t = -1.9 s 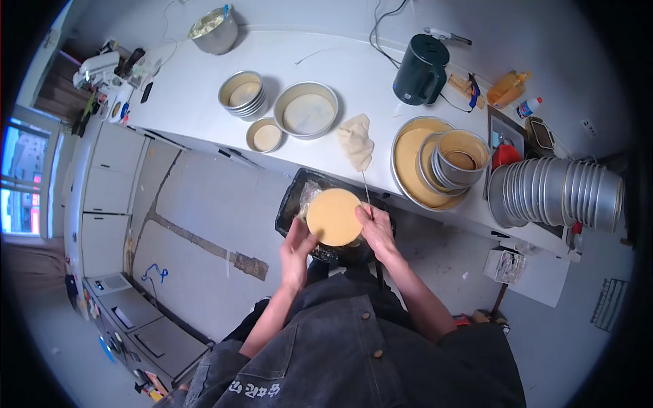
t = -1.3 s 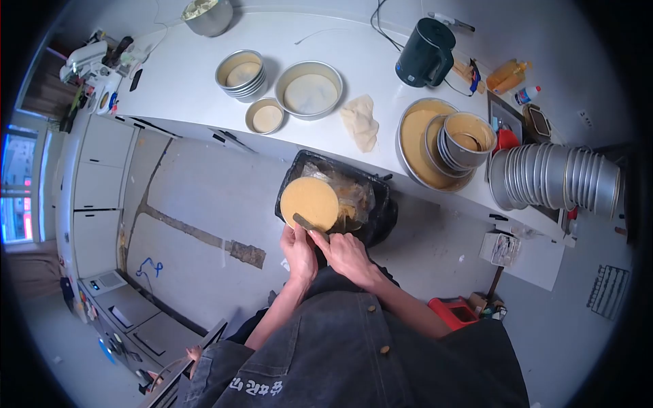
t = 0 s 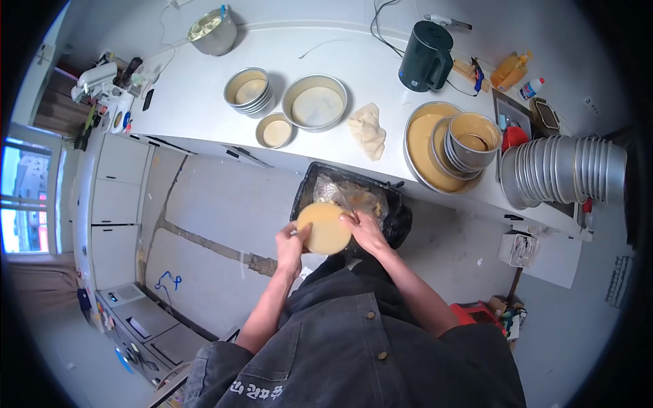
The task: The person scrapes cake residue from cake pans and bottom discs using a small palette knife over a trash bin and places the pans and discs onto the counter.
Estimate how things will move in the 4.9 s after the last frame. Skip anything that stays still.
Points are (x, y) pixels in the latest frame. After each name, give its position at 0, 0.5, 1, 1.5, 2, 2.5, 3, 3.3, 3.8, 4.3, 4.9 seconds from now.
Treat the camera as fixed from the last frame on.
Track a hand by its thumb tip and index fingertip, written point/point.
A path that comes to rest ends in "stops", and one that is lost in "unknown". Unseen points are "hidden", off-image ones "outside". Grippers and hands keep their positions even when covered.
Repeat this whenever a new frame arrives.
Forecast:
round cake pan bottom disc: (323, 227) (319, 200) (317, 241) (322, 197) (322, 222) (322, 240) (307, 230) (299, 223) (315, 236) (331, 182) (367, 128)
palette knife with black handle: (355, 220) (333, 230) (348, 228) (337, 226) (340, 236) (351, 225) (345, 220) (339, 243) (359, 244) (411, 272) (430, 297)
left hand: (310, 227)/(310, 225) (312, 222)/(316, 215) (309, 249)/(310, 244) (317, 219)/(324, 213) (316, 238)/(321, 236) (308, 246)/(307, 241) (295, 237)/(295, 229) (290, 233)/(289, 224) (308, 240)/(306, 240) (319, 186)/(324, 181) (453, 141)/(448, 169)
right hand: (340, 216)/(348, 221) (323, 243)/(341, 245) (340, 226)/(355, 237) (331, 230)/(345, 234) (334, 242)/(352, 245) (339, 223)/(345, 229) (340, 221)/(353, 238) (336, 242)/(350, 260) (357, 243)/(371, 263) (411, 265)/(405, 283) (433, 290)/(424, 302)

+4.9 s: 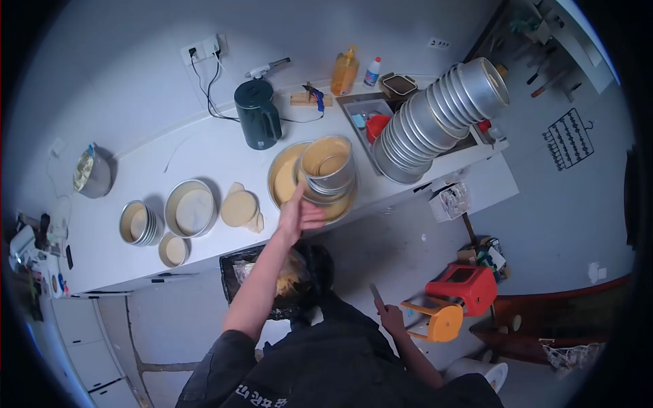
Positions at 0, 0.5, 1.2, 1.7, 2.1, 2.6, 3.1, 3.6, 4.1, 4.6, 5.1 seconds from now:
palette knife with black handle: (381, 306) (389, 259) (277, 264) (273, 282) (268, 281) (261, 276) (296, 316) (264, 280) (261, 278) (289, 319) (292, 314)
small aluminium loose-bottom cake pan: (326, 163) (295, 191) (250, 259) (235, 272) (237, 273) (232, 281) (232, 273) (238, 278) (230, 290) (233, 273) (236, 275)
left hand: (300, 183)/(312, 207) (274, 204)/(272, 209) (248, 280)/(229, 250) (232, 298)/(200, 272) (238, 290)/(215, 264) (230, 303)/(194, 282) (228, 290)/(206, 265) (238, 297)/(211, 272) (223, 300)/(186, 278) (230, 292)/(207, 271) (234, 297)/(208, 275)
right hand: (377, 300)/(380, 312) (384, 253)/(385, 261) (286, 277)/(283, 270) (264, 283)/(270, 285) (262, 284)/(263, 280) (261, 287)/(264, 285) (253, 301)/(256, 300) (266, 294)/(268, 293) (261, 282)/(263, 275) (251, 310)/(255, 316) (257, 311)/(262, 318)

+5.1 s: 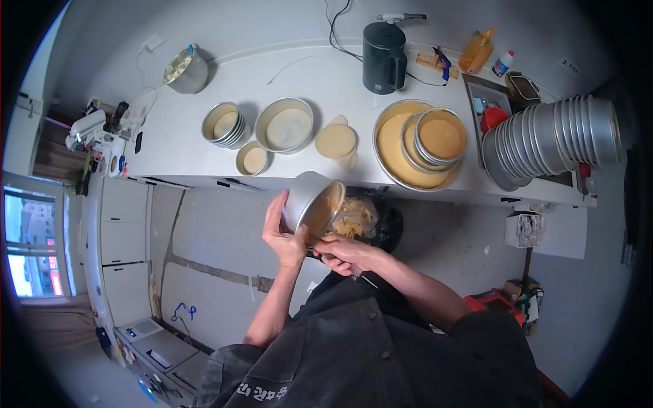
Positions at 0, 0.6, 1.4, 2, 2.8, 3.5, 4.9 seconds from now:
palette knife with black handle: (349, 265) (359, 271) (371, 232) (339, 207) (331, 210) (328, 229) (320, 237)
small aluminium loose-bottom cake pan: (313, 204) (316, 205) (309, 234) (297, 209) (292, 199) (298, 191) (295, 199)
left hand: (301, 225)/(284, 193) (310, 216)/(295, 185) (313, 266)/(337, 254) (276, 222)/(266, 191) (280, 224)/(256, 193) (285, 212)/(257, 184) (283, 220)/(264, 190)
right hand: (316, 248)/(318, 257) (328, 247)/(325, 247) (350, 221)/(357, 237) (337, 220)/(346, 221) (327, 215)/(329, 213) (320, 227)/(319, 236) (320, 243)/(320, 240)

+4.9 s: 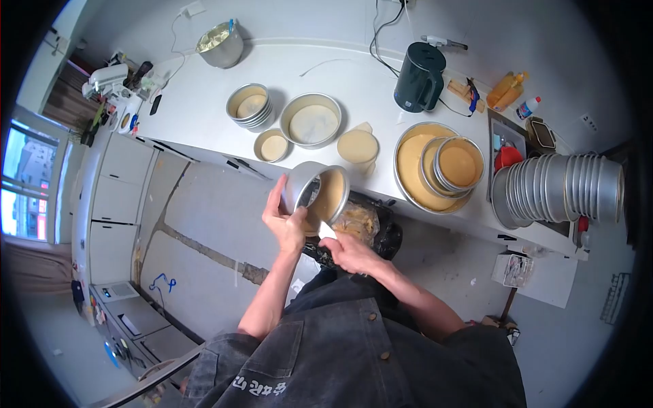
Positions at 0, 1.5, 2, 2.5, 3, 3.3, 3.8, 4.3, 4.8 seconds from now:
palette knife with black handle: (331, 237) (363, 272) (362, 204) (361, 264) (363, 266) (345, 250) (351, 232) (328, 244) (332, 240)
small aluminium loose-bottom cake pan: (316, 194) (328, 207) (325, 206) (325, 204) (328, 206) (329, 196) (297, 228) (288, 227) (298, 234)
left hand: (301, 212)/(287, 179) (314, 228)/(301, 189) (311, 220)/(295, 177) (315, 226)/(286, 187) (319, 223)/(305, 189) (318, 229)/(301, 191) (295, 254)/(314, 248) (288, 258)/(305, 252) (278, 254)/(292, 242)
right hand: (330, 242)/(328, 239) (338, 239)/(336, 232) (360, 207)/(367, 205) (335, 233)/(335, 239) (334, 237)/(335, 239) (333, 244)/(331, 256) (345, 234)/(351, 241) (311, 232)/(318, 248) (316, 243)/(324, 252)

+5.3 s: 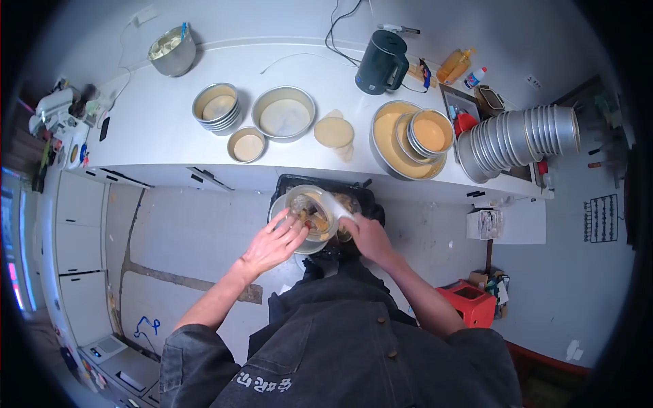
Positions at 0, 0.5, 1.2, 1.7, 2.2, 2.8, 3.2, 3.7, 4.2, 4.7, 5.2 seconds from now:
round cake pan bottom disc: (334, 132) (334, 132) (334, 132) (334, 132) (334, 131) (205, 98) (218, 100) (219, 98) (213, 99) stops
palette knife with black handle: (346, 217) (358, 219) (404, 256) (419, 271) (429, 276) (425, 268) (426, 286) (419, 292) (417, 298) (425, 305) (427, 307)
small aluminium loose-bottom cake pan: (304, 218) (310, 230) (215, 103) stops
left hand: (292, 241)/(304, 227) (297, 233)/(294, 217) (196, 113)/(204, 118) (202, 111)/(193, 115) (326, 135)/(325, 140) (207, 112)/(207, 115) (222, 116)/(213, 111) (226, 104)/(220, 108) (210, 106)/(206, 98) (205, 112)/(202, 108) (196, 104)/(193, 107)
right hand: (343, 224)/(351, 230) (355, 222)/(364, 229) (400, 254)/(401, 266) (413, 274)/(414, 282) (426, 277)/(423, 288) (423, 271)/(420, 282) (424, 288)/(423, 297) (415, 294)/(412, 304) (415, 298)/(412, 309) (419, 310)/(415, 318) (423, 308)/(419, 318)

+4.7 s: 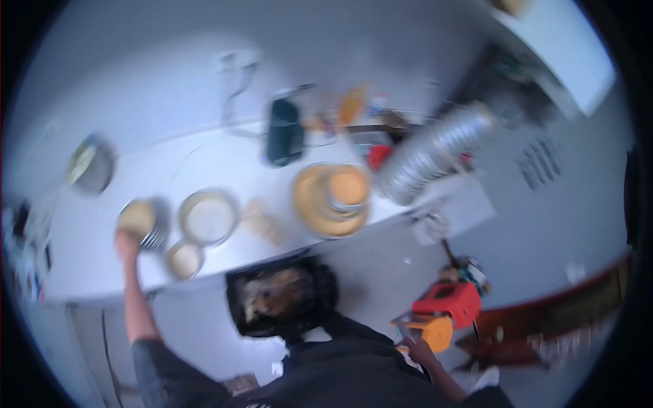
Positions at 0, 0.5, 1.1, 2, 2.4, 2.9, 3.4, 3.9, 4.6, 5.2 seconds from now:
palette knife with black handle: (407, 335) (410, 334) (408, 334) (413, 284) (394, 228) (353, 237) (372, 190) (357, 251) (326, 334) (314, 322)
small aluminium loose-bottom cake pan: (347, 188) (347, 188) (347, 188) (343, 190) (336, 190) (332, 242) (344, 192) stops
round cake pan bottom disc: (347, 189) (347, 189) (347, 189) (346, 191) (339, 189) (337, 245) (313, 287) (334, 280) (291, 326) (298, 333)
left hand: (134, 234)/(130, 230) (124, 230)/(122, 234) (145, 235)/(142, 229) (350, 214)/(351, 211) (352, 213)/(349, 211) (324, 260)/(327, 251) (320, 297)/(313, 293) (337, 306)/(338, 282) (300, 342)/(293, 336) (305, 343)/(295, 341)
right hand: (404, 341)/(405, 348) (407, 338)/(408, 346) (401, 334)/(404, 341) (407, 282)/(409, 289) (389, 231)/(388, 235) (360, 245)/(350, 248) (364, 186)/(365, 193) (351, 254)/(346, 263) (331, 342)/(338, 330) (316, 329)/(331, 322)

